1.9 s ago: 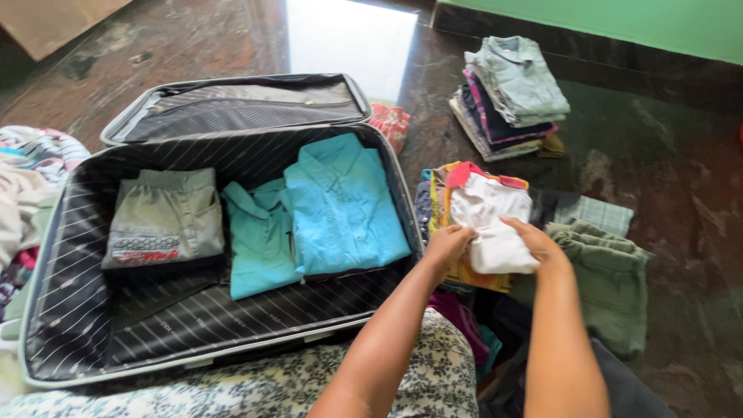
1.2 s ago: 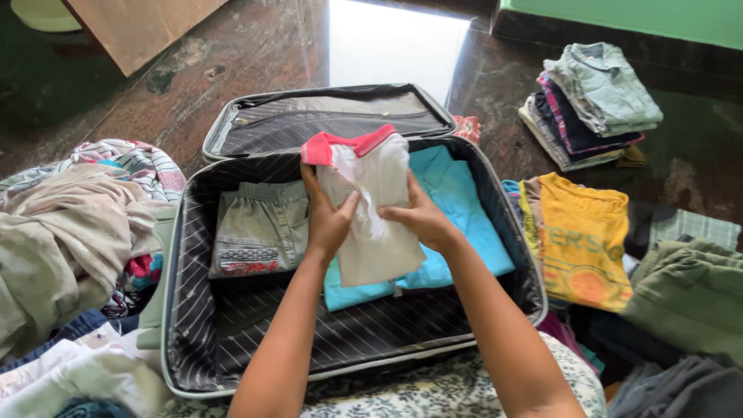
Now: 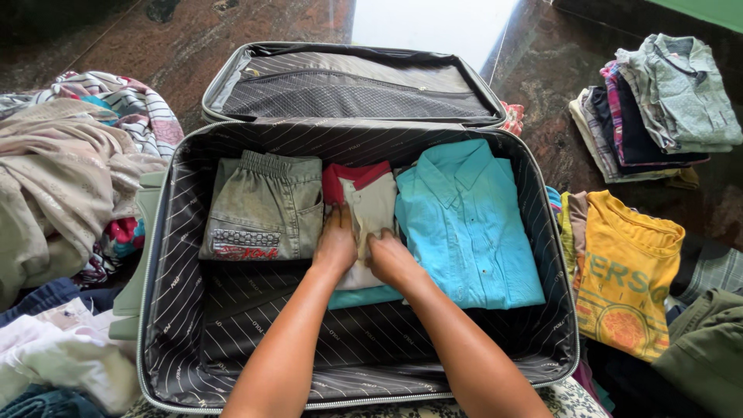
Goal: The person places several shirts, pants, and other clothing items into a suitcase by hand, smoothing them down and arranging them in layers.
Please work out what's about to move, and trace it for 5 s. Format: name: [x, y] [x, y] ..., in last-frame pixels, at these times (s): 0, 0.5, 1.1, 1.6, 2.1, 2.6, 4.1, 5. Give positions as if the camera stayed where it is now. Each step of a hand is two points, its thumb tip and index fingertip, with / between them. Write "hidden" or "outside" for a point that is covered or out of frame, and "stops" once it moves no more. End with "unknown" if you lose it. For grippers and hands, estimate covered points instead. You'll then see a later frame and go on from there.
white polo shirt with red collar: [365, 221] [363, 218] [360, 224] [360, 222] [349, 227] [353, 223] [392, 233] [392, 233]
mustard-yellow printed T-shirt: [627, 274] [627, 274] [627, 274] [627, 274] [627, 274] [627, 274] [642, 242] [556, 252]
left hand: [352, 230]/[343, 202] [358, 235]/[344, 202] [354, 292]/[361, 260] [361, 275]/[360, 272] [387, 210]/[385, 186] [391, 205]/[385, 205] [585, 226]/[560, 213] [485, 193]/[526, 191]
right hand: [369, 263]/[372, 244] [369, 262]/[369, 232] [387, 253]/[379, 245] [384, 236]/[377, 219] [364, 256]/[370, 226] [368, 251]/[365, 234] [625, 295]/[621, 258] [610, 236]/[573, 208]

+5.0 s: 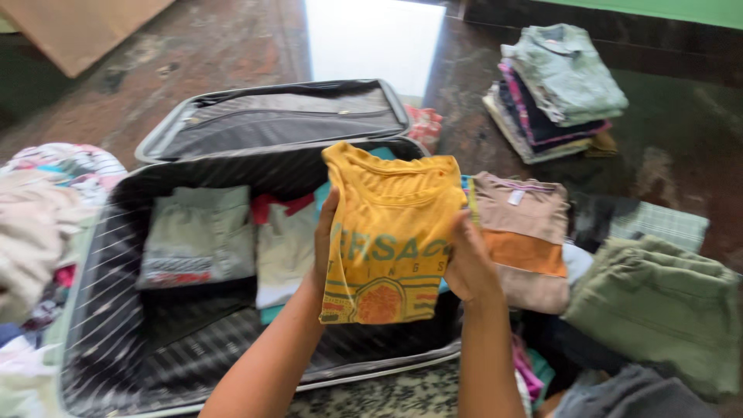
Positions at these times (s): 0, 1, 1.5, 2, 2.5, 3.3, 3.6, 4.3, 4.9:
mustard-yellow printed T-shirt: [387, 238] [288, 244] [285, 240] [284, 245] [274, 246] [289, 249] [293, 248] [287, 237] [287, 237]
tan T-shirt with orange stripe: [522, 242] [522, 242] [522, 242] [522, 242] [522, 242] [522, 242] [522, 242] [522, 242] [507, 230]
left hand: [339, 197]/[383, 190] [262, 251]/[265, 224] [307, 268]/[299, 233] [312, 320]/[319, 268] [312, 310]/[323, 270] [306, 267]/[302, 238] [308, 301]/[309, 246] [394, 219]/[396, 207] [478, 259]/[467, 209]
right hand: [454, 217]/[434, 198] [310, 241]/[310, 209] [305, 259]/[305, 221] [300, 228]/[299, 204] [267, 208]/[269, 204] [309, 239]/[311, 235] [324, 306]/[331, 292] [546, 239]/[551, 233] [523, 253]/[548, 251]

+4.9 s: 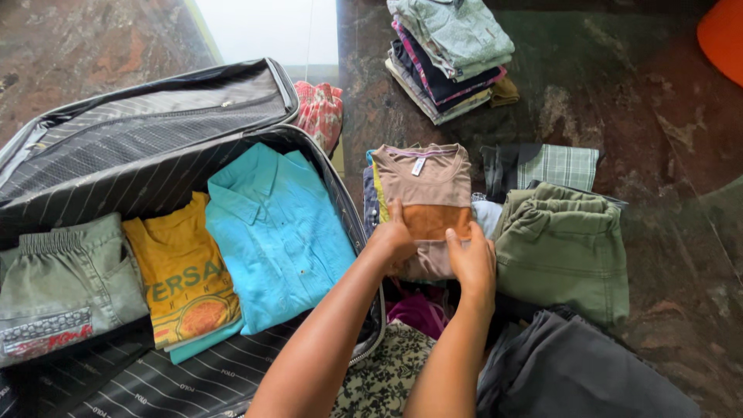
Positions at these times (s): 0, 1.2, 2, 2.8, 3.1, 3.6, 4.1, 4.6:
tan T-shirt with orange stripe: [427, 211] [326, 224] [206, 273] [197, 278] [212, 272] [205, 277] [209, 274] [200, 273]
left hand: [405, 247]/[386, 194] [278, 221]/[278, 168] [206, 275]/[161, 243] [212, 248]/[203, 223] [230, 247]/[213, 230] [203, 245]/[169, 224] [214, 242]/[189, 217] [236, 298]/[199, 264]
right hand: [448, 231]/[474, 221] [382, 218]/[393, 179] [234, 260]/[205, 231] [219, 266]/[203, 236] [206, 248]/[209, 218] [211, 226]/[225, 207] [211, 230]/[223, 208] [195, 250]/[203, 215]

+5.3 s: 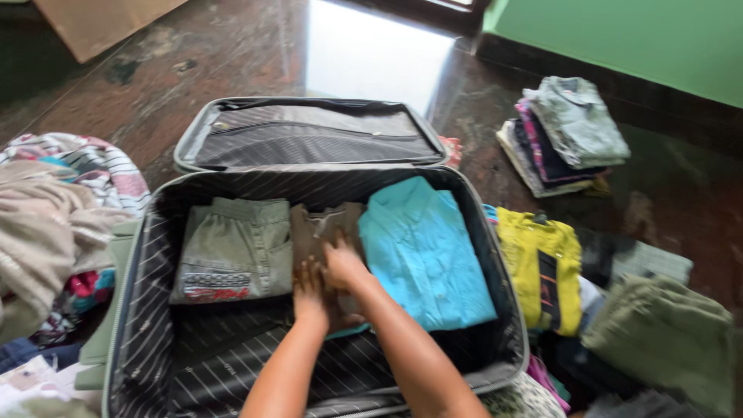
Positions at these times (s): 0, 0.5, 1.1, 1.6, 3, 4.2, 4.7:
tan T-shirt with orange stripe: [327, 258] [348, 258] [348, 258] [348, 258] [348, 258] hidden hidden
lime-yellow shirt with black panel: [541, 269] [541, 269] [535, 268] [540, 269] [344, 250] [325, 256] [327, 258]
left hand: [363, 322]/[327, 261] [397, 275]/[385, 276] [519, 294]/[490, 244] [530, 263]/[488, 250] [317, 217]/[332, 216] [343, 226]/[329, 191] [352, 262]/[342, 225]
right hand: [318, 266]/[324, 239] [598, 283]/[590, 275] [553, 298]/[574, 296] [576, 302]/[580, 291] [378, 267]/[381, 235] [364, 252]/[368, 226] [330, 235]/[350, 211]

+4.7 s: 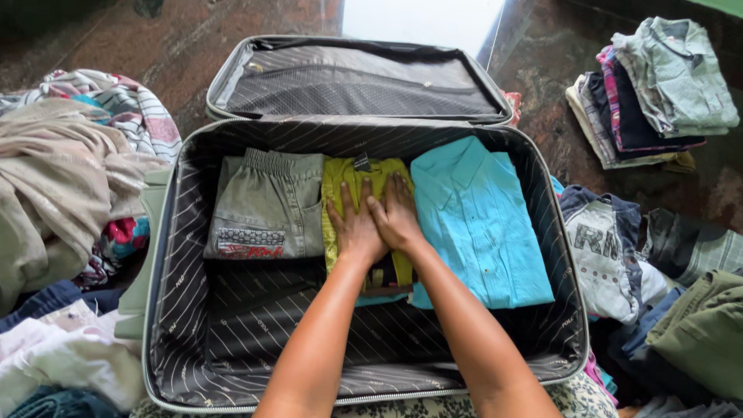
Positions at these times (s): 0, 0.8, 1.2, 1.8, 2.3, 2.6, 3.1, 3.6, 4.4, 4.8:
grey and navy printed shirt: [600, 252] [600, 252] [600, 252] [600, 252] [600, 252] [600, 252] [600, 252] [600, 252] [614, 238] [626, 241]
left hand: [392, 228]/[383, 189] [370, 219]/[343, 183] [366, 215]/[351, 179] [367, 211]/[359, 185] [360, 217]/[356, 181] [441, 209]/[431, 178] [460, 206]/[456, 179] [574, 195]/[572, 181] [562, 196]/[548, 212] [586, 225]/[535, 214]
right hand: [369, 200]/[391, 174] [372, 201]/[394, 175] [373, 200]/[393, 175] [371, 199]/[392, 174] [454, 178]/[473, 158] [465, 187]/[480, 167] [453, 188]/[473, 164] [657, 266]/[654, 257] [678, 277]/[645, 262] [677, 279]/[654, 260]

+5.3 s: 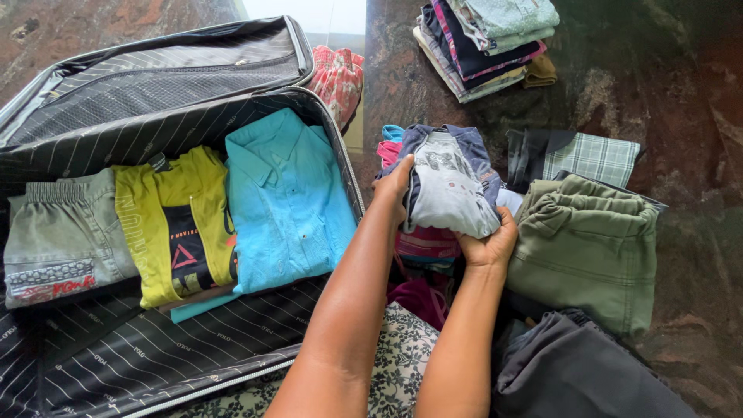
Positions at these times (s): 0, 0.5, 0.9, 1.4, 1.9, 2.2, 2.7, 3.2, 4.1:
grey and navy printed shirt: [445, 181] [437, 152] [200, 208] [202, 226] [192, 230] [194, 233] [197, 230] [190, 227] [188, 227]
left hand: [412, 155]/[378, 186] [387, 124]/[370, 103] [132, 207]/[101, 147] [185, 218]/[133, 180] [217, 232]/[189, 193] [195, 213]/[175, 190] [188, 216]/[171, 188] [185, 210]/[171, 183] [186, 211]/[182, 194]
right hand: [498, 206]/[474, 188] [499, 218]/[492, 174] [235, 196]/[257, 146] [221, 216]/[246, 176] [183, 171]/[192, 141] [198, 183]/[203, 158] [195, 189]/[203, 159] [193, 233]/[215, 198] [213, 230]/[217, 184]

